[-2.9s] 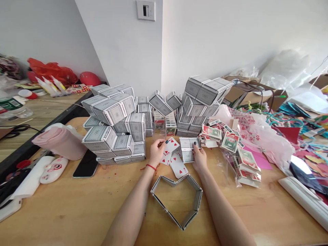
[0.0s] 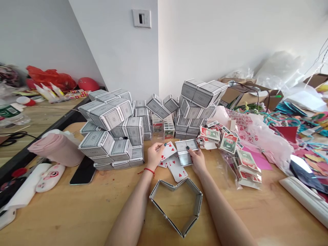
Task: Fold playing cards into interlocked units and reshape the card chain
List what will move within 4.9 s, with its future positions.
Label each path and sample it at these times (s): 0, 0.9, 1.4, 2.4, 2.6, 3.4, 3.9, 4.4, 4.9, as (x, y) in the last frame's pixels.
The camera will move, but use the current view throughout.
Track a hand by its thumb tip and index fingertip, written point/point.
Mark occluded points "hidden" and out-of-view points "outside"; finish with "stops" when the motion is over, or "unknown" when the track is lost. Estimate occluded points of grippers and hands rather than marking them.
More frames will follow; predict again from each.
folded gray-backed playing card unit: (186, 151) (185, 152) (185, 152) (183, 154) (183, 153) (179, 156) (180, 153) (181, 148) (178, 149)
left hand: (165, 146)/(165, 147) (168, 149)/(169, 150) (166, 146)/(168, 148) (171, 150)/(169, 155) (171, 150)/(169, 155) (169, 149)/(167, 154) (171, 149)/(170, 145) (174, 153)/(175, 152) (172, 154)/(173, 144)

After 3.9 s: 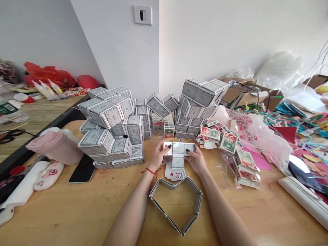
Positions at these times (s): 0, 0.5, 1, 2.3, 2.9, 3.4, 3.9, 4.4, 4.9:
folded gray-backed playing card unit: (180, 152) (182, 148) (178, 148) stops
left hand: (171, 148)/(170, 144) (174, 153)/(175, 151) (172, 153)/(173, 143) (172, 153)/(170, 150) (169, 149)/(167, 151) (168, 148)/(164, 150) (167, 147)/(163, 150) (170, 148)/(168, 151) (172, 149)/(169, 151)
right hand: (189, 151)/(191, 146) (192, 149)/(191, 147) (190, 151)/(187, 144) (185, 154)/(185, 150) stops

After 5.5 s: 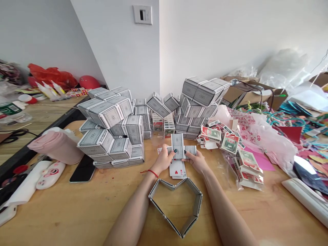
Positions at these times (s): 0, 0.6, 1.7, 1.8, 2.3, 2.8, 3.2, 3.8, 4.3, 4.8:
red hearts playing card: (169, 152) (169, 151) (168, 151) (168, 151) (165, 149) stops
left hand: (175, 151)/(170, 151) (174, 150)/(170, 151) (176, 152)/(170, 150) (176, 152)/(170, 150) (173, 151)/(167, 150) (170, 151)/(165, 150) stops
right hand: (185, 152)/(185, 150) (185, 152)/(184, 151) (184, 153)/(183, 150) (184, 153)/(183, 150) (182, 156)/(187, 142) (177, 163)/(179, 149) stops

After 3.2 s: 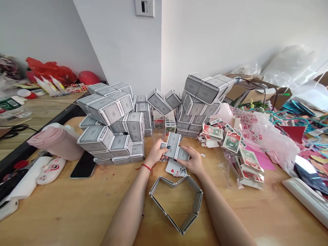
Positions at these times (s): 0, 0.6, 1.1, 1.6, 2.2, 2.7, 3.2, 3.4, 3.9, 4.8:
left hand: (170, 148)/(165, 147) (170, 148)/(165, 147) (169, 149)/(165, 148) (169, 148)/(165, 148) (170, 148)/(166, 148) (169, 148)/(164, 147) (168, 148)/(164, 147) (169, 147)/(164, 148) (164, 143)/(164, 147) (164, 144)/(164, 148)

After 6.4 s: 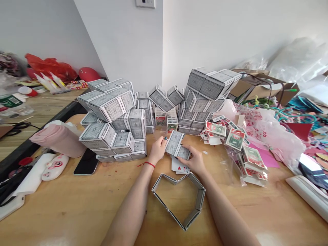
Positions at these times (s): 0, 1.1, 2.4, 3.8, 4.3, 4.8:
folded gray-backed playing card unit: (176, 146) (176, 144) (176, 145) (176, 146) (177, 143) (179, 151)
left hand: (165, 140)/(164, 146) (165, 138)/(165, 143) (167, 140)/(165, 145) (168, 142)/(165, 148) (164, 141)/(165, 137) (168, 142)/(173, 142)
right hand: (178, 157)/(182, 147) (179, 156)/(182, 146) (178, 158)/(181, 147) (178, 158)/(180, 147) (187, 151)/(183, 147) (192, 146)/(179, 154)

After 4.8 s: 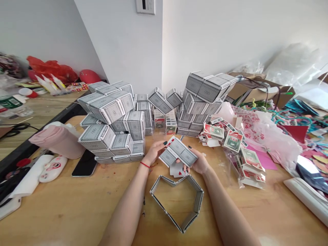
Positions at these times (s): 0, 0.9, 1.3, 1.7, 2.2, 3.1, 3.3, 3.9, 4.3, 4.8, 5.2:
left hand: (166, 144)/(171, 143) (172, 145)/(175, 148) (173, 149)/(176, 148) (175, 147)/(176, 147) (172, 147)/(173, 147) (173, 148)/(176, 139) (172, 156)/(177, 139) (175, 153)/(177, 142) (172, 151)/(175, 149) (174, 151)/(170, 152) (171, 152)/(172, 151)
right hand: (190, 147)/(178, 156) (186, 149)/(186, 154) (184, 150)/(184, 155) (183, 150)/(184, 157) (184, 150)/(184, 156) (184, 150)/(184, 153) (184, 150)/(185, 153) (184, 150)/(186, 155) (183, 151)/(185, 158) stops

